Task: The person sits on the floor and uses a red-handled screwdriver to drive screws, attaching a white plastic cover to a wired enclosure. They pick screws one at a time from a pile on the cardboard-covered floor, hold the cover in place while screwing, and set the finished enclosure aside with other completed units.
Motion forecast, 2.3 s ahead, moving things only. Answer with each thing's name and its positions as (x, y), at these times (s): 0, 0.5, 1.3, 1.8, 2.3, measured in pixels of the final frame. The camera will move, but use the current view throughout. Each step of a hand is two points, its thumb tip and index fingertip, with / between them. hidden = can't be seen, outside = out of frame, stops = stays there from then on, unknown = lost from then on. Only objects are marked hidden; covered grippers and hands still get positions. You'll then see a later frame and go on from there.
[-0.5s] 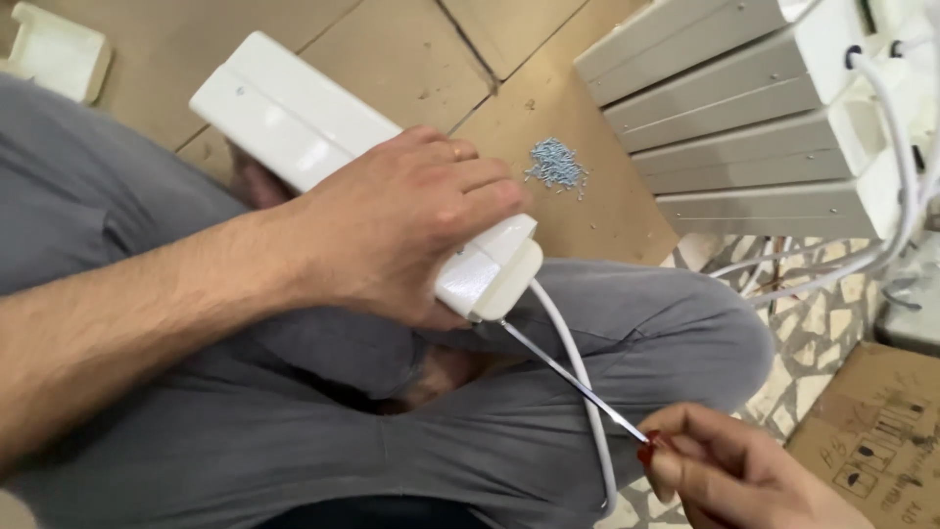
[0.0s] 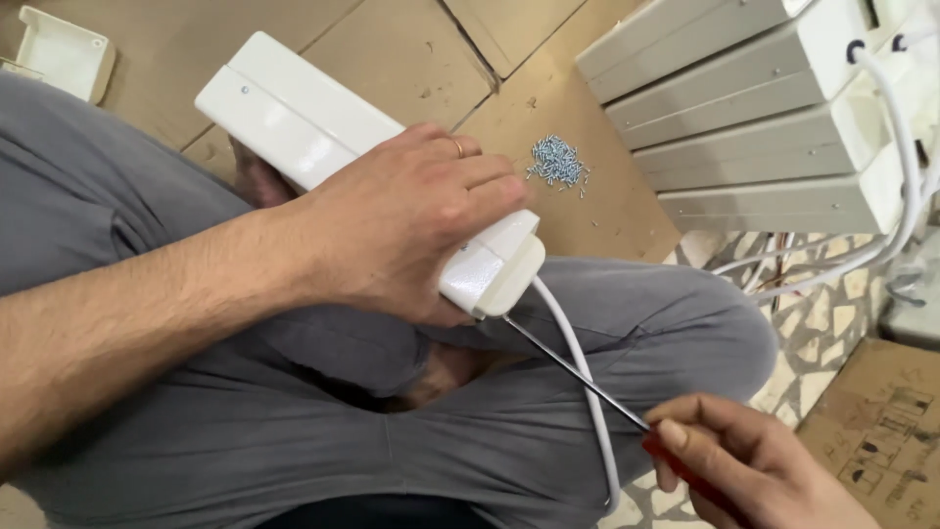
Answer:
white plastic enclosure with cable: (364, 169) (369, 173) (372, 166) (374, 166) (409, 149)
red-handled screwdriver: (634, 419) (666, 432) (580, 255) (580, 248) (717, 413)
left hand: (467, 307)/(517, 212) (470, 310)/(518, 215) (466, 311)/(519, 210) (479, 327)/(543, 215) (524, 283)/(578, 213)
right hand: (679, 450)/(675, 434) (656, 429)/(672, 402) (515, 311)/(529, 303) (526, 309)/(534, 309) (771, 460)/(773, 426)

